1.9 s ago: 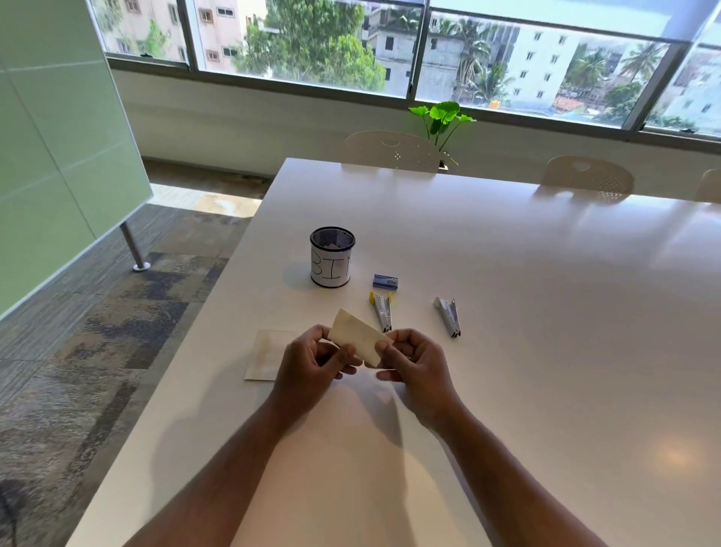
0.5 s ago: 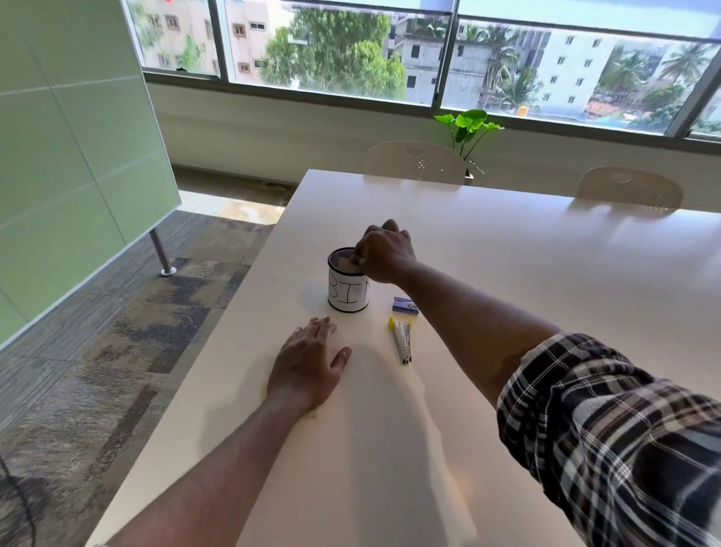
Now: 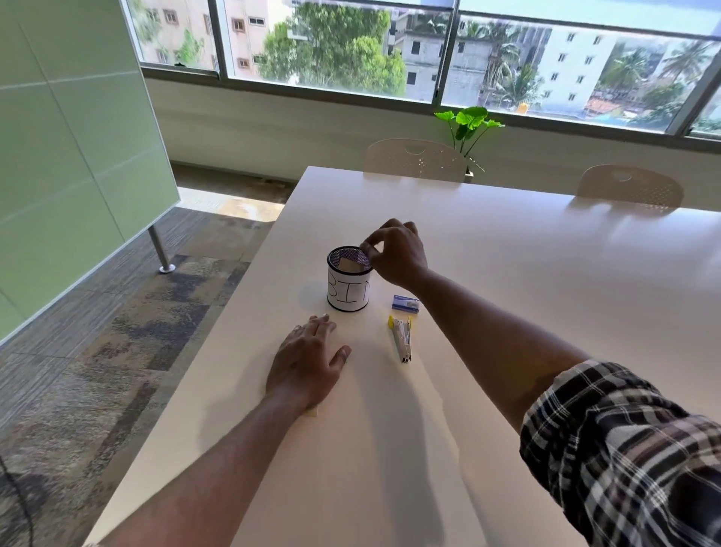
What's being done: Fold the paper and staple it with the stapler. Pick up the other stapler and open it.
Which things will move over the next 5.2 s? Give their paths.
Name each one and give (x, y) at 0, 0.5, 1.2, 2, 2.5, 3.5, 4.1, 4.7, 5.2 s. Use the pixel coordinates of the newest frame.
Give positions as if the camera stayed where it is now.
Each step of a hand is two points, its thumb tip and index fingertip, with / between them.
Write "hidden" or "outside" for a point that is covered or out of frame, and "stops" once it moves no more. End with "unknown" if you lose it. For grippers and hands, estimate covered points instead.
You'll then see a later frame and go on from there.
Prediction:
yellow-tipped metal stapler: (401, 337) (401, 337) (404, 342) (391, 357) (382, 376) (396, 378) (389, 379) (413, 370) (404, 360)
left hand: (345, 343)/(331, 318) (344, 345)/(331, 323) (343, 348)/(331, 319) (371, 360)/(373, 341) (368, 360)/(371, 354) (381, 382)/(384, 377) (379, 383)/(380, 376) (368, 375)/(371, 359) (358, 362)/(363, 347)
right hand: (364, 245)/(365, 248) (411, 326)/(417, 323) (404, 350)/(417, 353) (406, 366)/(399, 376) (391, 375)/(385, 374) (386, 382)/(395, 374) (383, 383)/(390, 376) (455, 354)/(456, 348) (438, 362)/(436, 360)

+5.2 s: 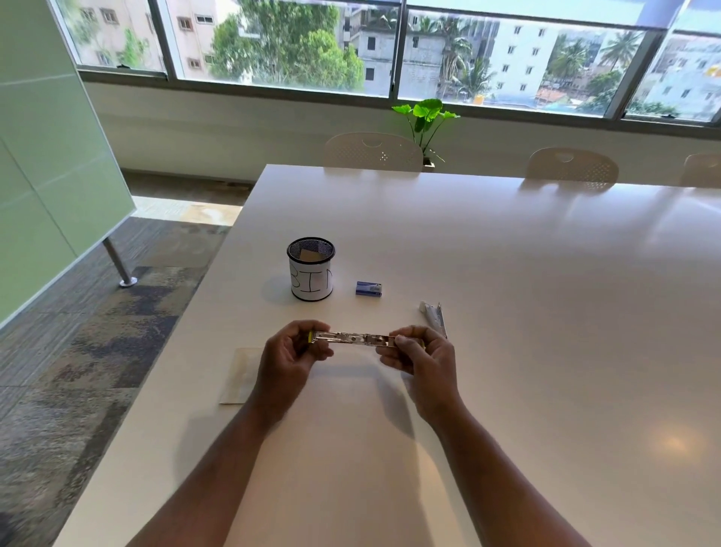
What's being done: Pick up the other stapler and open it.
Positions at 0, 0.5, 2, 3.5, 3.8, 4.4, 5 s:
yellow-tipped metal stapler: (366, 339) (338, 351) (360, 367) (374, 348) (373, 342) (376, 353) (383, 359)
left hand: (323, 345)/(325, 331) (333, 349)/(337, 338) (343, 361)/(348, 350) (334, 346)/(332, 334) (329, 339)/(330, 331) (338, 346)/(335, 336) (343, 350)/(342, 341)
right hand: (398, 338)/(396, 336) (347, 369)/(338, 340) (341, 369)/(358, 363) (338, 342)/(342, 353) (351, 336)/(347, 342) (355, 338)/(351, 347) (364, 348)/(355, 352)

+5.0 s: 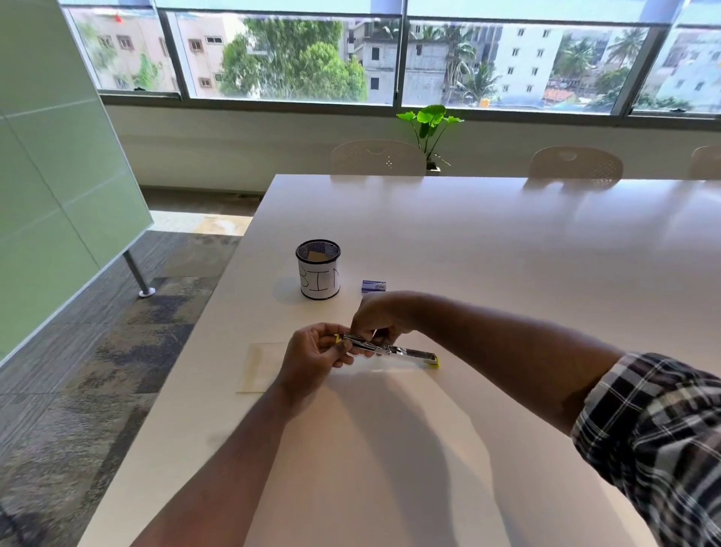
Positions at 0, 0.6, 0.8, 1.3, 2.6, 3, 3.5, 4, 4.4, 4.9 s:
yellow-tipped metal stapler: (388, 350) (378, 344) (377, 342) (380, 342) (377, 344) (375, 338) (380, 353) (373, 355) stops
right hand: (369, 340)/(360, 344) (390, 331)/(369, 331) (367, 324)/(366, 328) (343, 330)/(360, 341) (379, 332)/(377, 339) (364, 352)/(362, 333) (373, 358)/(374, 344) (366, 368)/(351, 342) (367, 367)/(356, 346) (370, 366)/(371, 350)

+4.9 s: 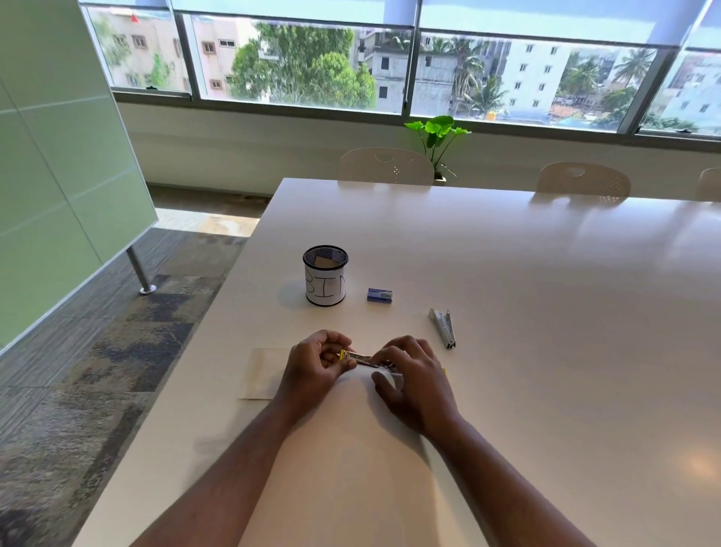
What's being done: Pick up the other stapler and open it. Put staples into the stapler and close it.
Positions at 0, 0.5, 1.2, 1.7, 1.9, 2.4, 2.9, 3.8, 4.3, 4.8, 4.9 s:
yellow-tipped metal stapler: (377, 364) (375, 360) (366, 358) (367, 355) (367, 356) (367, 347) (380, 337) (373, 351) (373, 350) (395, 345) (392, 347)
left hand: (354, 363)/(348, 343) (352, 367)/(353, 352) (351, 368)/(352, 349) (350, 364)/(356, 348) (348, 364)/(359, 347) (347, 354)/(351, 330) (327, 345)/(333, 326) (341, 343)/(349, 349) (330, 335)/(342, 341) (343, 351)/(336, 328) (343, 352)/(337, 329)
right hand: (375, 376)/(376, 361) (391, 361)/(386, 355) (383, 372)/(386, 353) (385, 364)/(377, 340) (385, 362)/(376, 335) (390, 359)/(385, 330) (396, 349)/(395, 328) (386, 369)/(382, 347) (394, 350)/(386, 346) (408, 352)/(409, 350) (408, 351)/(410, 352)

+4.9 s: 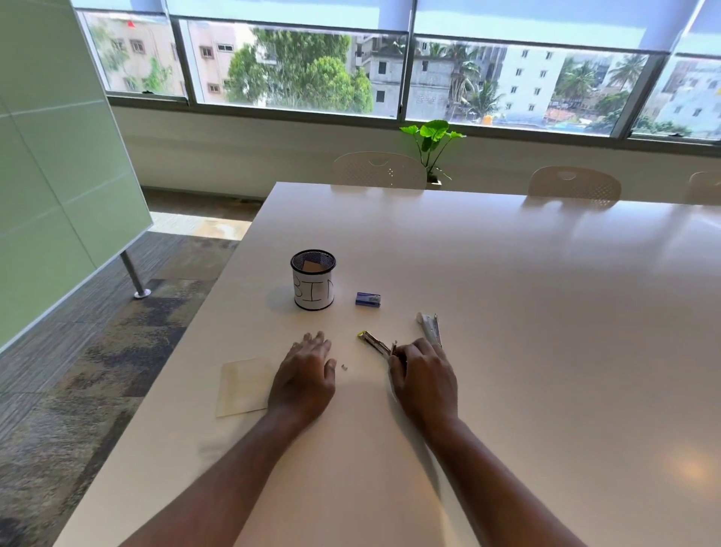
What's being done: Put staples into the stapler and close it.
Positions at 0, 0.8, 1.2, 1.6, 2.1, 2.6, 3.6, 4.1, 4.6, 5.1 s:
yellow-tipped metal stapler: (384, 351) (405, 362) (405, 362) (405, 362) (405, 362) (405, 362) (408, 367) (383, 394) (367, 400) (363, 397)
tiny staple fragment: (345, 367) (345, 367) (345, 367) (345, 365) (325, 299) (314, 258) hidden hidden hidden hidden
left hand: (329, 356)/(324, 333) (312, 351)/(300, 322) (311, 352)/(299, 323) (309, 351)/(299, 322) (310, 343)/(299, 311) (309, 341)/(299, 311) (312, 343)/(309, 329) (332, 397)/(339, 365) (329, 402)/(330, 387) (328, 343)/(336, 332)
right hand: (394, 355)/(396, 355) (348, 369)/(349, 353) (344, 370)/(339, 353) (350, 369)/(344, 363) (329, 304)/(326, 302) (317, 256)/(316, 255) (374, 359)/(378, 351) (356, 388)/(356, 360) (348, 397)/(349, 364) (370, 325)/(373, 309)

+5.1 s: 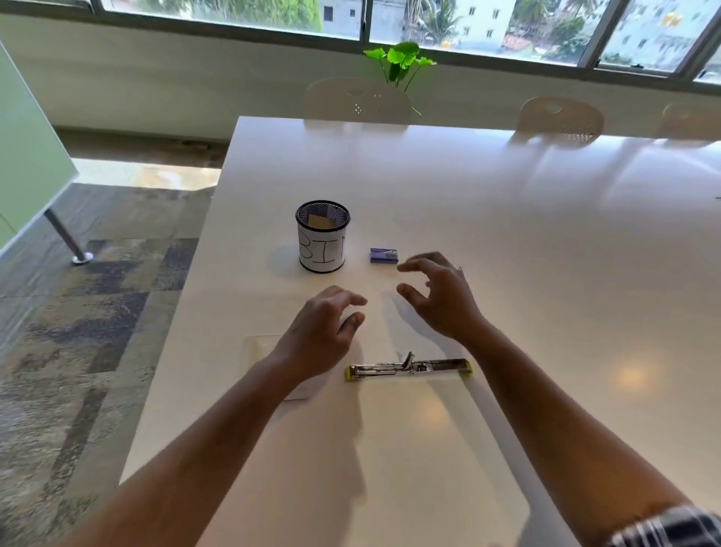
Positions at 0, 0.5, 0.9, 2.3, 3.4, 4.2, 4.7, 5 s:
small blue staple box: (384, 256) (383, 263) (365, 284) (365, 309) stops
left hand: (358, 313)/(364, 299) (356, 316)/(361, 297) (333, 294)/(341, 263) (357, 319)/(353, 294) (355, 315)/(351, 293) (361, 322)/(359, 296) stops
right hand: (400, 287)/(400, 269) (392, 270)/(389, 256) (382, 299)/(379, 270) (408, 317)/(395, 306) (404, 361)/(405, 353) (404, 316)/(406, 312) (382, 314)/(384, 309) (387, 306)/(387, 295)

